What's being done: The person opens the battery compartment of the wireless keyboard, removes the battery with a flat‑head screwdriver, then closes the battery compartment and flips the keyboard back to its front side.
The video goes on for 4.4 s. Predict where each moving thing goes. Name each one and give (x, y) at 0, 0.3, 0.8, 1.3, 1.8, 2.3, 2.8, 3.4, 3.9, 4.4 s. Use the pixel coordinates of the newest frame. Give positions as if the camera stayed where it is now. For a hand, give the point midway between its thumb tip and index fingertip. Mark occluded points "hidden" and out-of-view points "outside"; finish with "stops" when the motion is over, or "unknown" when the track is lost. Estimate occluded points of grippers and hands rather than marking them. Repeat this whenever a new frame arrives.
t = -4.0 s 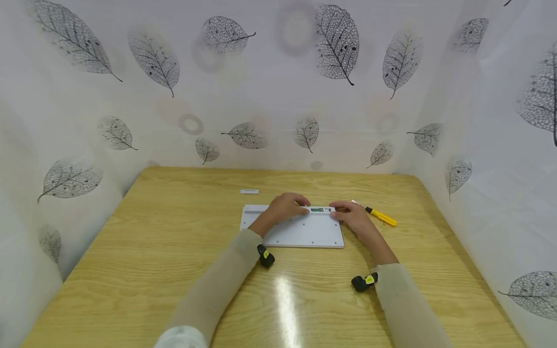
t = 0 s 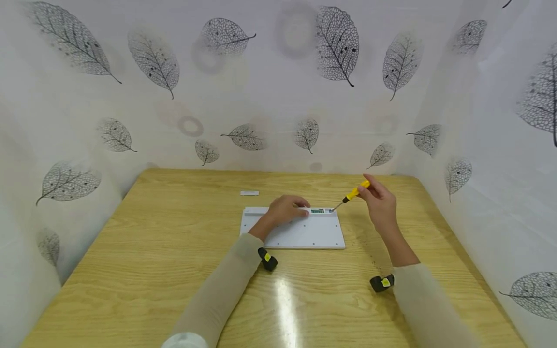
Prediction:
yellow-handled flat-head screwdriver: (352, 194) (340, 194) (336, 195) (333, 196) (331, 196) (331, 195) (342, 197) (349, 203) (349, 207) (352, 208)
right hand: (362, 181) (352, 180) (349, 179) (340, 180) (330, 181) (332, 179) (349, 184) (361, 193) (363, 199) (364, 201)

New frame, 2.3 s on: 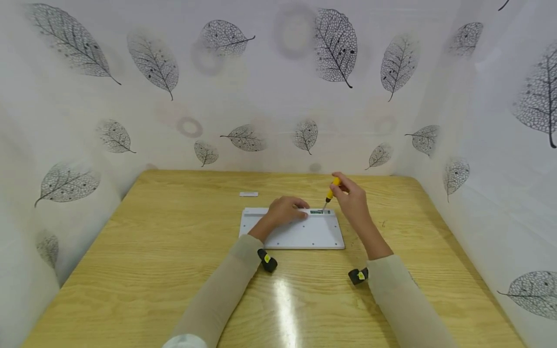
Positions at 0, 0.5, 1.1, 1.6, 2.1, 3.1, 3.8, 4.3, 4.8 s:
yellow-handled flat-head screwdriver: (330, 194) (342, 196) (347, 203) (348, 208) (349, 208) (350, 207) (347, 202) (349, 210) (350, 218)
right hand: (331, 180) (348, 184) (360, 193) (362, 200) (363, 201) (366, 199) (356, 191) (357, 205) (355, 218)

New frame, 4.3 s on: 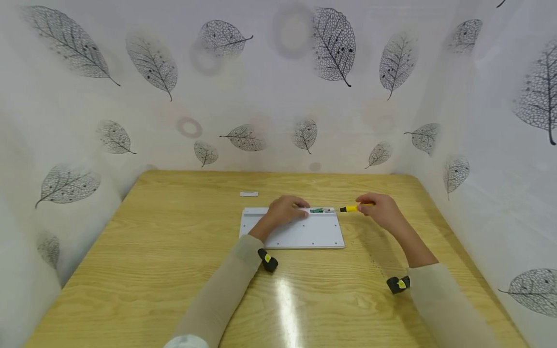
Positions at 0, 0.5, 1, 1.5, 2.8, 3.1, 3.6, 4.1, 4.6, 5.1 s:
yellow-handled flat-head screwdriver: (349, 209) (350, 217) (349, 222) (368, 217) (402, 230) stops
right hand: (357, 204) (354, 217) (351, 224) (370, 219) (404, 231) (404, 232) (408, 220) (364, 209) (334, 209) (329, 210)

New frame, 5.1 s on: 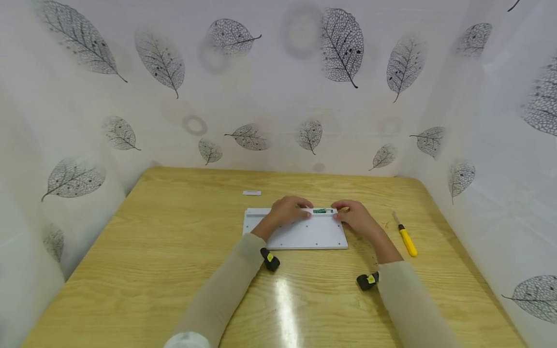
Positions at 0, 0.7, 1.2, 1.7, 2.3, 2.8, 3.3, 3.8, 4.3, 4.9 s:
small green battery: (319, 211) (319, 211) (322, 210) (323, 210) (322, 209) (319, 202) (315, 201) (317, 201) (318, 204) (297, 198)
left hand: (313, 210) (315, 210) (324, 211) (324, 212) (325, 211) (325, 201) (322, 200) (317, 203) (315, 207) (294, 201)

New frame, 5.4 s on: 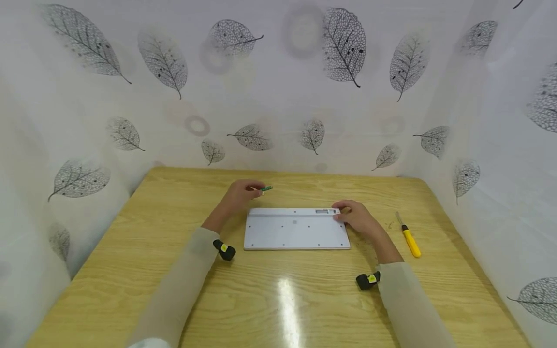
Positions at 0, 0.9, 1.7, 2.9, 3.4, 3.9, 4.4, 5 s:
small green battery: (265, 189) (239, 201) stops
white plastic battery cover: (254, 190) (254, 190) (254, 190) (255, 193) (260, 190) (275, 187) (291, 190) (315, 200)
left hand: (263, 191) (235, 201) (235, 199) (252, 192) (258, 189) (271, 186) (288, 191) (312, 199)

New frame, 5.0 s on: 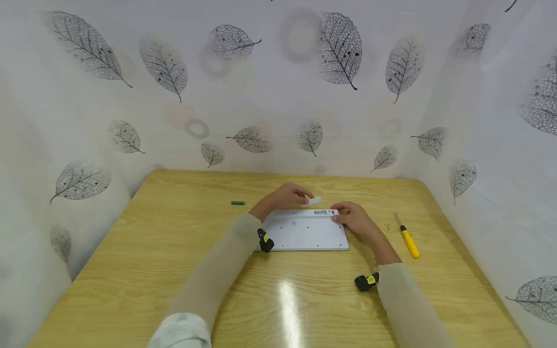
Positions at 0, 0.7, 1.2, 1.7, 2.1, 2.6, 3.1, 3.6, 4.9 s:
white plastic battery cover: (313, 201) (325, 210) (325, 212) (325, 211) (325, 212) (325, 211) (324, 212) (324, 212) (331, 212)
left hand: (311, 201) (324, 209) (324, 210) (323, 211) (324, 210) (325, 208) (324, 209) (325, 211) (330, 212)

